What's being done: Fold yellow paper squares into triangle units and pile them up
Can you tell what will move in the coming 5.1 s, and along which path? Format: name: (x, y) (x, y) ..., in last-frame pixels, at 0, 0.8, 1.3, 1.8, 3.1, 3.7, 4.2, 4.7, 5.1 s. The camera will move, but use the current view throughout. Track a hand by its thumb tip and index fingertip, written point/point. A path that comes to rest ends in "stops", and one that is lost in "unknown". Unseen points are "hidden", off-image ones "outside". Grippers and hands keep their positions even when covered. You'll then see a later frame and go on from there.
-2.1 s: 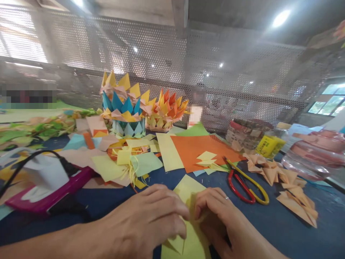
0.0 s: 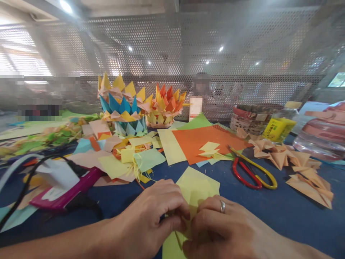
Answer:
yellow paper square with folds: (185, 232) (190, 223) (187, 221) (185, 219) (195, 217) (191, 219) (187, 225) (189, 222) (190, 232)
left hand: (181, 212)/(186, 227) (185, 221)/(177, 241) (180, 227)/(180, 234) (180, 229)/(175, 226) (173, 228)/(197, 229) (179, 234)/(178, 225) (165, 205)/(178, 218) (179, 237)/(184, 245) (167, 220)/(187, 240)
right hand: (191, 251)/(189, 253) (190, 239)/(191, 244) (199, 235)/(203, 246) (209, 223)/(206, 238) (225, 202)/(203, 198) (210, 209)/(205, 223) (209, 216)/(205, 235) (207, 216)/(196, 227) (210, 221)/(201, 240)

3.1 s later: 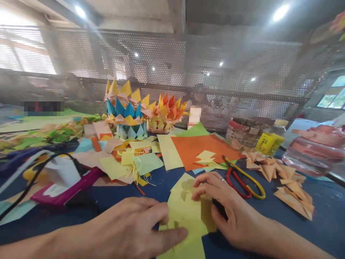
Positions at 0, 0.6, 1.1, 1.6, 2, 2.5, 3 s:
yellow paper square with folds: (189, 219) (185, 220) (181, 226) (183, 223) (183, 233) (183, 233) (179, 235)
left hand: (168, 227)/(190, 230) (174, 232)/(173, 225) (162, 206)/(173, 220) (174, 234)/(177, 244) (162, 221)/(181, 240) (175, 233)/(178, 257) (177, 229)/(176, 245)
right hand: (217, 207)/(196, 203) (202, 212)/(197, 225) (202, 217)/(196, 236) (199, 219)/(189, 229) (202, 223)/(192, 241) (203, 227)/(192, 249) (191, 247)/outside

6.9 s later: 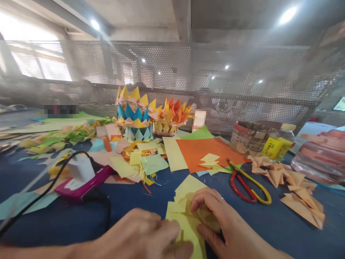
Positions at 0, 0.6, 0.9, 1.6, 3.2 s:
yellow paper square with folds: (187, 227) (189, 229) (190, 220) (195, 209) (185, 223)
left hand: (186, 251)/(186, 237) (182, 229)/(192, 209) (185, 213)/(183, 204) (199, 205)/(190, 191) (169, 227)/(178, 237)
right hand: (210, 228)/(196, 216) (215, 233)/(198, 217) (209, 218)/(199, 208) (206, 197)/(209, 201) (200, 227)/(196, 239)

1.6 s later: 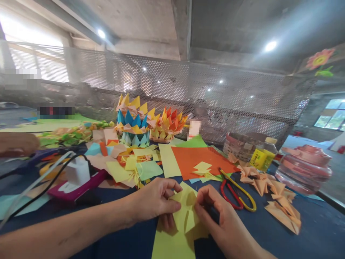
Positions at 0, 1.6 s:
yellow paper square with folds: (186, 212) (176, 226)
left hand: (190, 208)/(182, 196) (161, 230)/(169, 240)
right hand: (196, 201)/(199, 205) (189, 229)/(186, 242)

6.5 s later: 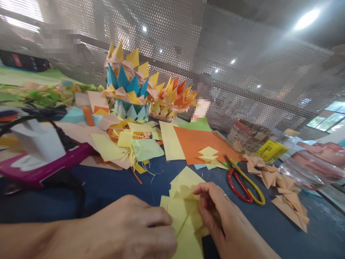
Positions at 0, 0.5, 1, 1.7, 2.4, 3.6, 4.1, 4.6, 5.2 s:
yellow paper square with folds: (186, 227) (188, 225) (185, 222) (183, 221) (187, 226) (191, 231) (192, 234) (195, 239) (195, 235)
right hand: (203, 206)/(195, 198) (199, 214)/(198, 198) (203, 212)/(198, 198) (198, 210)/(190, 212) (198, 218)/(195, 212) (201, 210)/(201, 215) (194, 209)/(200, 226) (196, 219)/(197, 228) (194, 225)/(196, 221)

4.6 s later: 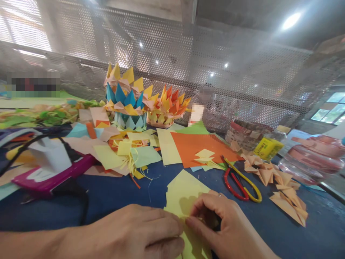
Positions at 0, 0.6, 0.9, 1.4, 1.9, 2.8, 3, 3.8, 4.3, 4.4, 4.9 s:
yellow paper square with folds: (188, 234) (188, 231) (186, 231) (182, 227) (182, 229) (182, 230) (182, 230) (180, 229) (186, 235) (187, 235) (192, 237)
left hand: outside/(188, 249) (177, 257)/(187, 244) (175, 233)/(185, 233) (171, 223)/(179, 232) (173, 228)/(184, 229) (172, 237)/(185, 233) (172, 254)/(182, 230) (166, 235)/(179, 205) (170, 230)/(183, 227) (171, 232)/(184, 227) (165, 229)/(176, 228)
right hand: (191, 218)/(192, 226) (189, 223)/(191, 220) (192, 220)/(193, 229) (198, 227)/(194, 241) (196, 225)/(191, 240) (194, 223)/(194, 240) (195, 225)/(195, 243) (195, 217)/(197, 238) (202, 219)/(200, 240) (207, 218)/(207, 245) (207, 226)/(216, 256)

